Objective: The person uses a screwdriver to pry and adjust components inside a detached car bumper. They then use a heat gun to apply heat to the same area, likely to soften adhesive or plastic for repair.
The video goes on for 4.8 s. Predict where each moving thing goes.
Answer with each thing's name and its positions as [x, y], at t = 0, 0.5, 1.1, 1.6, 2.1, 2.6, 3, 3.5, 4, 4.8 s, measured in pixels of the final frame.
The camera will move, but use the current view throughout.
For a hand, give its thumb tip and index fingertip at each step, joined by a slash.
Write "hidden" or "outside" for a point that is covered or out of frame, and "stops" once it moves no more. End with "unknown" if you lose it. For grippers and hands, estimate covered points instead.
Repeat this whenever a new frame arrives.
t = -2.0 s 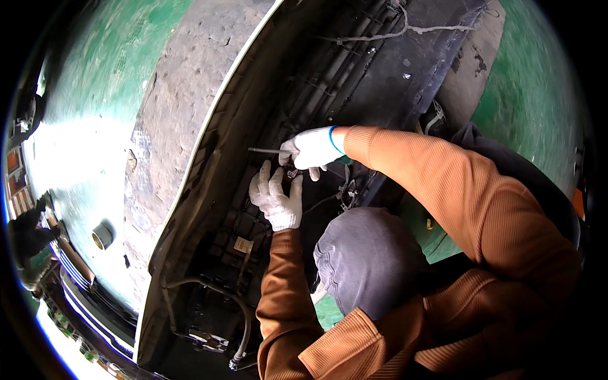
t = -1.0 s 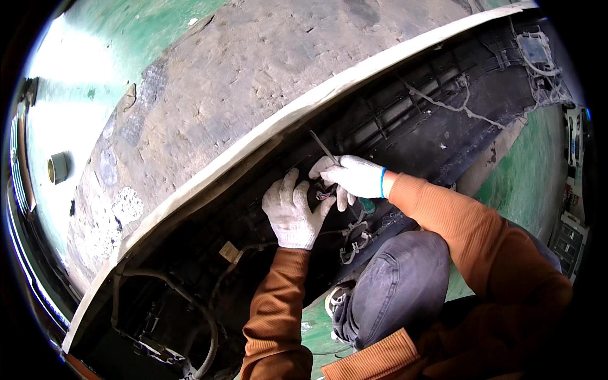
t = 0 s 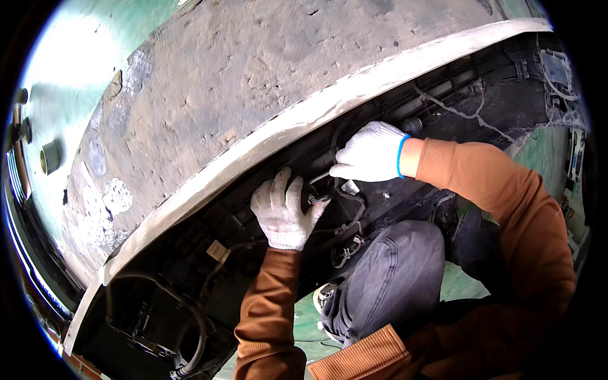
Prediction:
green-handled flat screwdriver: [359, 156] [357, 158] [354, 156] [356, 166] [389, 165] [375, 186] [377, 180] [386, 192] [377, 207] [343, 234]
detached car bumper: [328, 171] [326, 171] [325, 171] [328, 168] [328, 162] [331, 156] [330, 153] [317, 164] [317, 153] [313, 150]
left hand: [326, 198]/[299, 180] [327, 202]/[302, 179] [328, 202]/[303, 178] [328, 199]/[301, 174] [327, 197]/[301, 173] [327, 196]/[305, 172] [324, 192]/[302, 167] [304, 200]/[290, 166] [287, 192]/[279, 167] [284, 189]/[275, 168]
right hand: [337, 171]/[358, 164] [340, 173]/[360, 160] [338, 172]/[358, 158] [342, 174]/[361, 168] [359, 162]/[347, 179] [349, 177]/[335, 178] [355, 163]/[340, 177] [375, 175]/[373, 194] [364, 196]/[363, 210] [346, 237]/[331, 216]

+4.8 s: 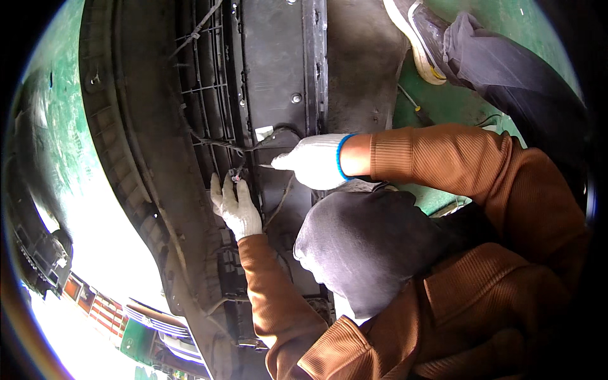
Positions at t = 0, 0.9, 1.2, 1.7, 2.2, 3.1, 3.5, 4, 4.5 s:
green-handled flat screwdriver: [302, 168] [282, 158] [275, 157] [267, 148] [254, 156] [251, 158] [254, 157] [255, 133] [264, 157]
left hand: [241, 183]/[229, 175] [251, 177]/[238, 169] [253, 174]/[239, 166] [255, 173]/[239, 166] [255, 171]/[240, 164] [255, 176]/[230, 193] stops
right hand: [302, 171]/[278, 167] [276, 163]/[265, 164] [260, 154]/[260, 166] [260, 154]/[256, 157] [257, 164]/[257, 161] [248, 166]/[250, 159] [250, 166]/[254, 158] [261, 143]/[270, 137] [256, 167]/[263, 154]

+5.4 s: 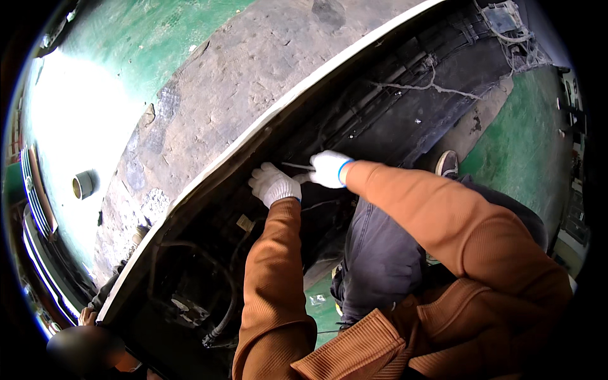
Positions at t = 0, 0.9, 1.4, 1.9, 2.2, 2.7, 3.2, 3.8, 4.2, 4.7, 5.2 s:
green-handled flat screwdriver: [319, 169] [316, 169] [317, 165] [393, 127] [352, 161] [330, 176] [332, 177] [354, 167] [351, 173] [311, 163] [312, 160]
detached car bumper: [318, 142] [317, 146] [317, 142] [319, 148] [312, 152] [302, 152] [313, 149] [308, 151] [309, 149] [306, 146] [313, 131]
left hand: [303, 179]/[267, 171] [295, 191]/[268, 170] [296, 190]/[269, 171] stops
right hand: [311, 175]/[316, 168] [306, 174]/[316, 167] [306, 177]/[315, 167] [373, 119]/[363, 120] [341, 156]/[325, 153] [299, 177]/[293, 179] [309, 177]/[304, 177] [337, 164]/[328, 162] [328, 169]/[319, 170] [300, 172]/[313, 167] [306, 170]/[315, 166]

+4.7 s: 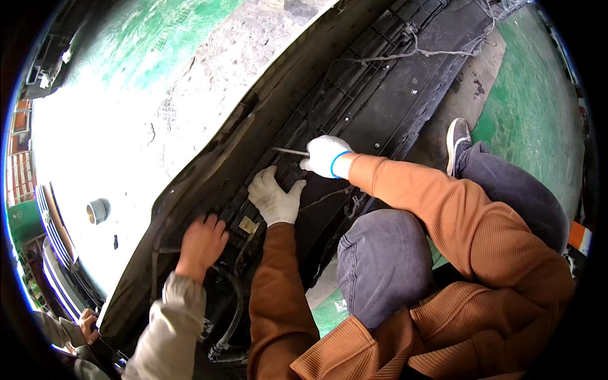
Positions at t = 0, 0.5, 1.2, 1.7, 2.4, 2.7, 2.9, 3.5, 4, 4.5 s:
green-handled flat screwdriver: [313, 155] [313, 150] [443, 108] [393, 112] [428, 92] [424, 89] [426, 85] [420, 103] [420, 102] [472, 76]
detached car bumper: [306, 138] [311, 122] [314, 131] [310, 134] [319, 123] [312, 132] [311, 128] [316, 129] [333, 119] [404, 192]
left hand: [300, 182]/[273, 166] [299, 182]/[272, 164] [297, 180]/[268, 160] [306, 230]/[285, 222] [326, 270]/[309, 269] [353, 304]/[338, 308] [366, 314]/[352, 316] [368, 299]/[348, 302] [314, 261]/[308, 267] [327, 328]/[314, 338]
right hand: [303, 165]/[317, 159] [308, 160]/[318, 157] [433, 118]/[437, 125] [407, 120]/[405, 121] [430, 101]/[429, 98] [427, 97]/[426, 94] [428, 92]/[426, 87] [421, 108]/[419, 101] [420, 115]/[420, 105] [462, 86]/[458, 85]

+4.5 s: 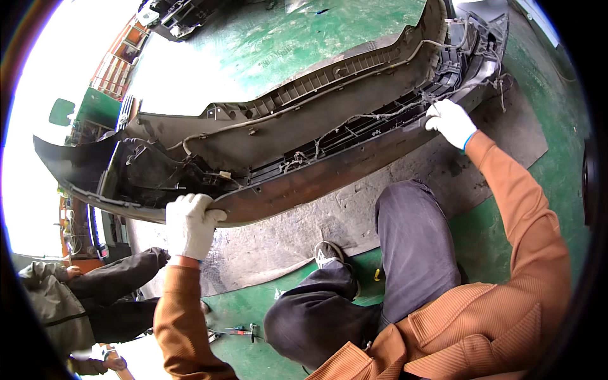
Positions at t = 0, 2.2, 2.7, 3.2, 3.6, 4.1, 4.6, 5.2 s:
green-handled flat screwdriver: [442, 116] hidden [421, 141] [403, 166] [336, 147] [304, 172] [304, 165] [396, 244]
detached car bumper: [309, 152] [264, 80] [304, 128] [317, 163] [319, 162] [320, 161] [322, 163] [318, 155]
right hand: [428, 124]/[428, 126] [464, 79]/[458, 73] [410, 154]/[418, 142] [399, 177]/[401, 170] [328, 156]/[342, 155] [297, 177]/[309, 174] [296, 176]/[311, 176] [378, 245]/[379, 243]

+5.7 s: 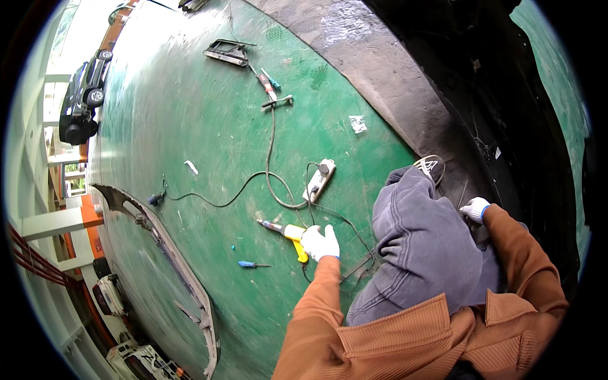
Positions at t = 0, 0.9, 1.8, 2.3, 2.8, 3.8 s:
green-handled flat screwdriver: [462, 201] hidden [486, 220] hidden hidden hidden
yellow heat gun: [293, 235] [312, 149] [514, 172] [480, 155] [475, 152] [472, 152]
left hand: [328, 227]/[317, 228] [316, 174]/[311, 172] [484, 155]/[481, 144] [475, 144]/[476, 137] [481, 152]/[474, 144] [477, 153]/[471, 143]
right hand: [460, 209]/[464, 218] [460, 175]/[448, 173] [498, 180]/[498, 172] [479, 177]/[487, 167] [478, 173]/[480, 168] [474, 174]/[478, 169]

